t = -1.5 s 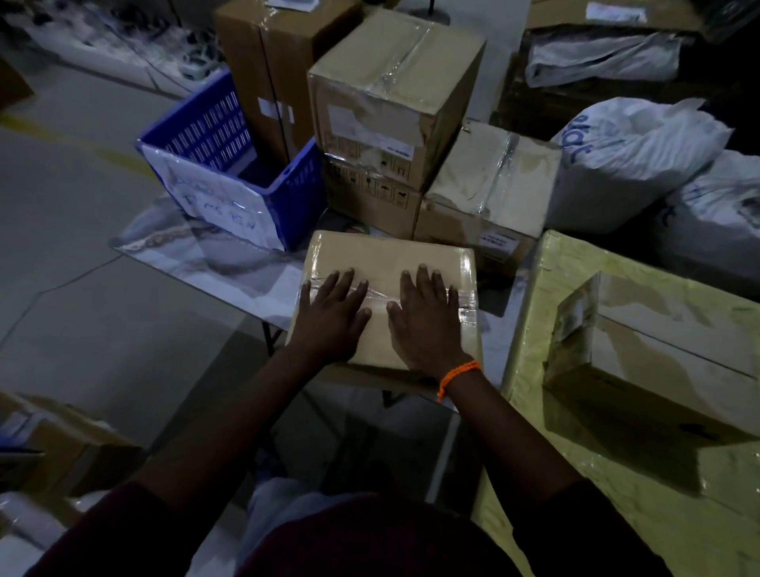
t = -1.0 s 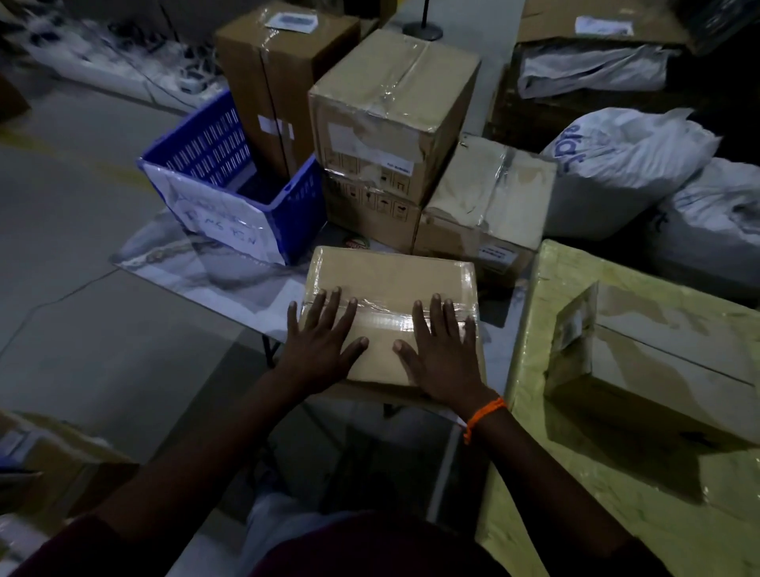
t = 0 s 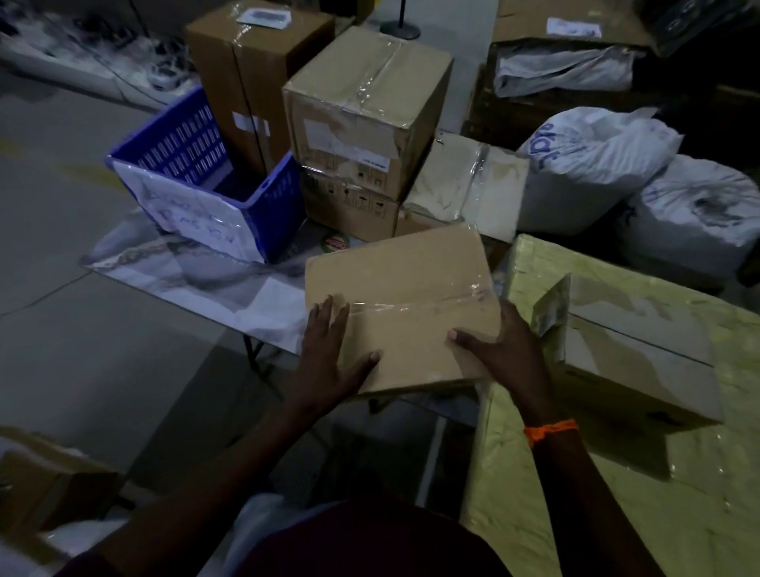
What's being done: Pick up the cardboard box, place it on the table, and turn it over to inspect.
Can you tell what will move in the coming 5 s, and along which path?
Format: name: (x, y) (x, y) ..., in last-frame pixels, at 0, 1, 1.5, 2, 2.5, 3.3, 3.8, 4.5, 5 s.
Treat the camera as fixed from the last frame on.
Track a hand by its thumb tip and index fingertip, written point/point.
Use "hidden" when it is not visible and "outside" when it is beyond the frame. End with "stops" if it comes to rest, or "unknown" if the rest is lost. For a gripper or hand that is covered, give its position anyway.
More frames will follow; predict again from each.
taped cardboard box with barcode label: (401, 309) (384, 281) (387, 278) (386, 279) (386, 281) (332, 278) (346, 330) stops
left hand: (374, 354)/(344, 304) (340, 314)/(324, 271) (368, 260)/(364, 229) (348, 281)/(352, 244) (347, 283)/(338, 237) (266, 296)/(239, 243) (253, 340)/(265, 330) (285, 385)/(277, 375) (296, 278)/(282, 265)
right hand: (447, 331)/(482, 302) (419, 321)/(378, 277) (402, 259)/(410, 240) (419, 295)/(412, 278) (426, 296)/(423, 275) (406, 246)/(405, 250) (421, 318)/(418, 311) (418, 362)/(421, 353) (389, 268)/(400, 262)

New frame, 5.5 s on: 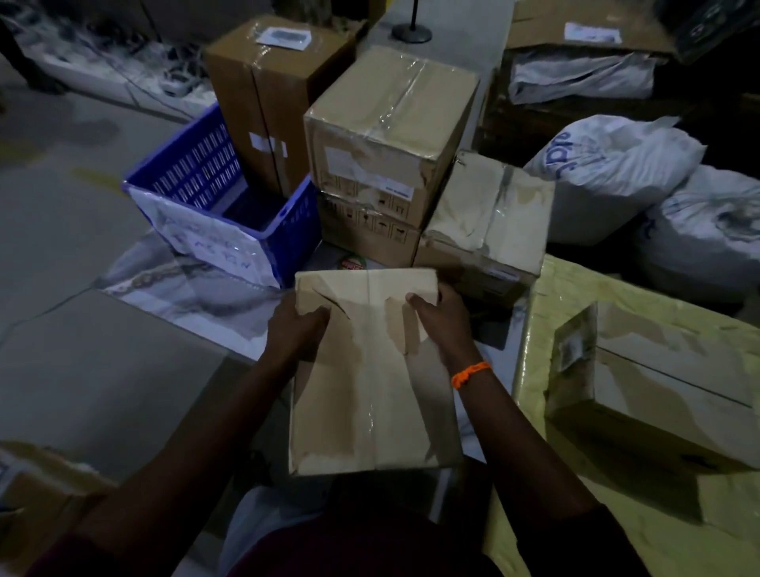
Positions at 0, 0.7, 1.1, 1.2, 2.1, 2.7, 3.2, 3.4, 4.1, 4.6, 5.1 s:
taped cardboard box with barcode label: (373, 371) (420, 322) (427, 324) (427, 326) (426, 328) (422, 322) (414, 327) (398, 326) (371, 357) (369, 360) (455, 335)
left hand: (327, 301)/(320, 294) (341, 279)/(346, 288) (365, 335)/(342, 308) (367, 337)/(339, 308) (409, 361)/(420, 335) (407, 335)/(405, 320) (386, 300)/(376, 272) (358, 331)/(339, 282) (315, 421)/(302, 374) (351, 475)/(310, 402) (413, 498)/(378, 389)
right hand: (409, 295)/(420, 284) (528, 290)/(532, 285) (515, 338)/(542, 321) (511, 343)/(540, 319) (473, 358)/(469, 339) (487, 338)/(488, 328) (490, 302)/(478, 301) (500, 289)/(481, 282) (448, 383)/(454, 353) (426, 440)/(446, 391) (534, 522)/(584, 414)

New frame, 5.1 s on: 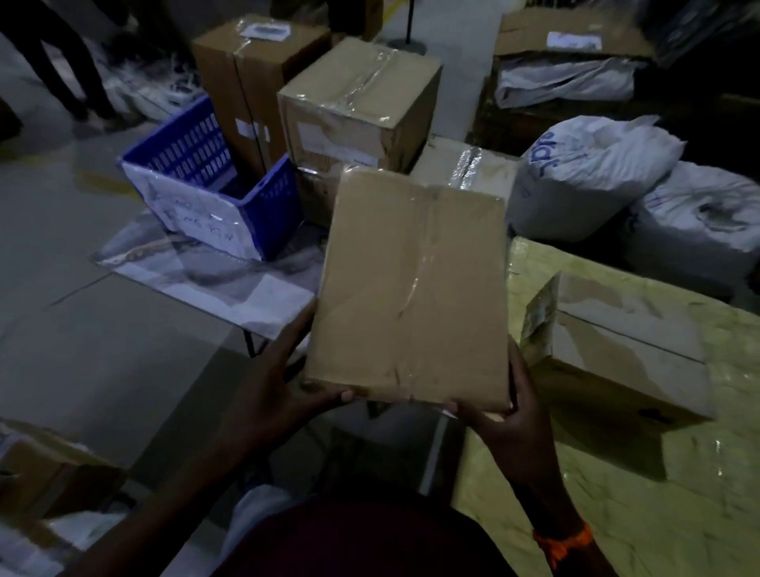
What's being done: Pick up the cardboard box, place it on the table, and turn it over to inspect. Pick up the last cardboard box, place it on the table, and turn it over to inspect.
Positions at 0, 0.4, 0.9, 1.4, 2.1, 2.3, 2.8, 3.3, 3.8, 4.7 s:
taped cardboard box with barcode label: (412, 285) (507, 203) (488, 133) (471, 135) (465, 141) stops
cardboard box with torn hole: (615, 351) (615, 351) (615, 351) (615, 351) (615, 351) (621, 347) (623, 377) (632, 397) (566, 367) (381, 322)
left hand: (348, 393)/(319, 300) (446, 250)/(444, 205) (440, 157)/(441, 140) (420, 153)/(425, 133) (464, 172)/(477, 167) (531, 252)/(539, 258) (565, 318)/(573, 302) (625, 370)/(601, 350) (507, 355)/(503, 328) (304, 350)/(297, 322)
right hand: (449, 406)/(506, 328) (519, 287)/(590, 236) (504, 174)/(551, 138) (484, 169)/(528, 139) (483, 216)/(539, 193) (518, 293)/(563, 275) (588, 398)/(612, 392) (662, 425)/(701, 446) (582, 419)/(665, 414) (384, 385)/(420, 347)

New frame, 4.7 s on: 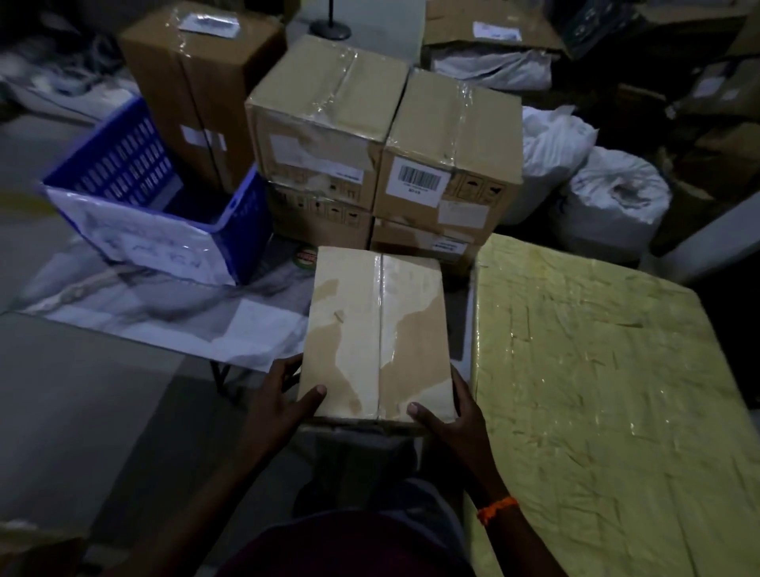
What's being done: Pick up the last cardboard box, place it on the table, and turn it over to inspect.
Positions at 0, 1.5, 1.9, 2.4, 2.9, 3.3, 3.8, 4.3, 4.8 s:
cardboard box with torn hole: (378, 337) (369, 306) (368, 309) (369, 313) (357, 301) (336, 344) (339, 343) (338, 347) (337, 354)
left hand: (324, 390)/(309, 359) (265, 252)/(283, 262) (286, 287)/(288, 281) (288, 300)/(287, 283) (288, 294)/(277, 248) (241, 340)/(245, 332) (273, 394)/(262, 378) (281, 342)/(263, 322) (302, 284)/(283, 269)
right hand: (411, 410)/(438, 365) (464, 272)/(450, 283) (449, 326)/(444, 313) (446, 329)/(444, 310) (425, 279)/(430, 268) (394, 333)/(399, 323) (385, 383)/(395, 360) (391, 332)/(408, 318) (380, 289)/(390, 277)

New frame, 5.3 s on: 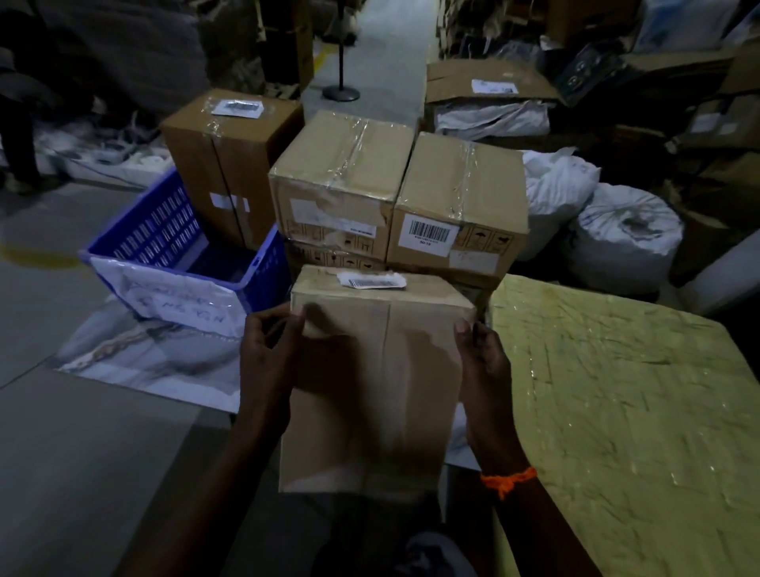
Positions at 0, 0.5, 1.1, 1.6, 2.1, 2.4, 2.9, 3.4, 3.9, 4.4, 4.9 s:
cardboard box with torn hole: (374, 378) (409, 350) (409, 348) (312, 346) (349, 368) (363, 381) (365, 378) (373, 392) (371, 405) (377, 383) (383, 357)
left hand: (300, 308)/(294, 309) (339, 354)/(324, 333) (342, 367)/(332, 320) (301, 316)/(282, 292) (270, 369)/(260, 342) (287, 386)/(268, 364) (300, 330)/(298, 331) (292, 383)/(280, 384) (298, 391)/(274, 376) (291, 323)/(296, 336) (307, 361)/(289, 341)
right hand: (462, 324)/(459, 316) (482, 366)/(494, 355) (489, 351)/(503, 331) (394, 351)/(414, 336) (424, 357)/(436, 348) (435, 377)/(450, 364) (432, 334)/(439, 330) (452, 378)/(460, 381) (441, 399)/(460, 393) (451, 322)/(460, 324) (457, 364)/(470, 353)

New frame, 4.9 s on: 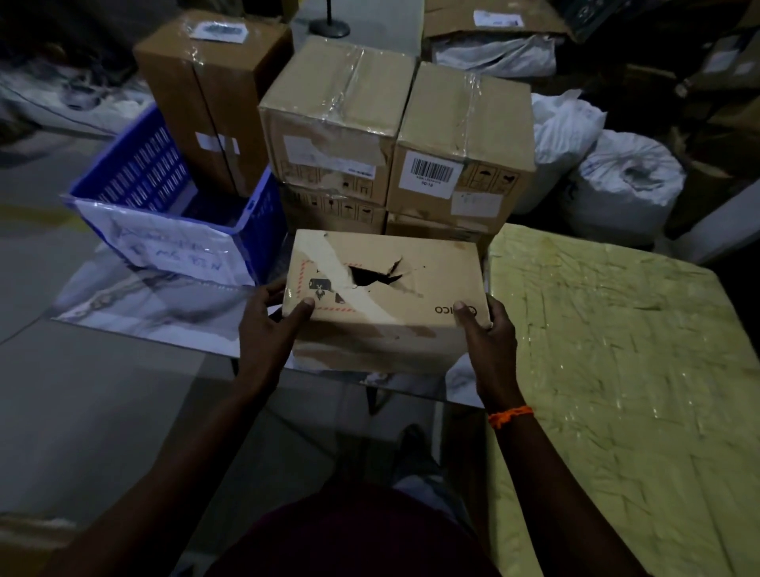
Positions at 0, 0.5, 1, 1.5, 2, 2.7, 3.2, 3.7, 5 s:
cardboard box with torn hole: (386, 297) (383, 295) (387, 296) (386, 295) (388, 296) (387, 311) (380, 332) stops
left hand: (310, 301)/(291, 283) (310, 304)/(291, 282) (369, 280)/(370, 249) (360, 277)/(349, 236) (354, 278)/(340, 235) (299, 268)/(294, 253) (307, 350)/(282, 327) (371, 324)/(366, 289) (342, 313)/(305, 281)
right hand: (459, 304)/(472, 293) (458, 306)/(483, 293) (375, 278)/(382, 247) (396, 274)/(409, 242) (413, 280)/(441, 241) (489, 273)/(472, 283) (457, 367)/(459, 351) (383, 323)/(397, 287) (414, 319)/(467, 301)

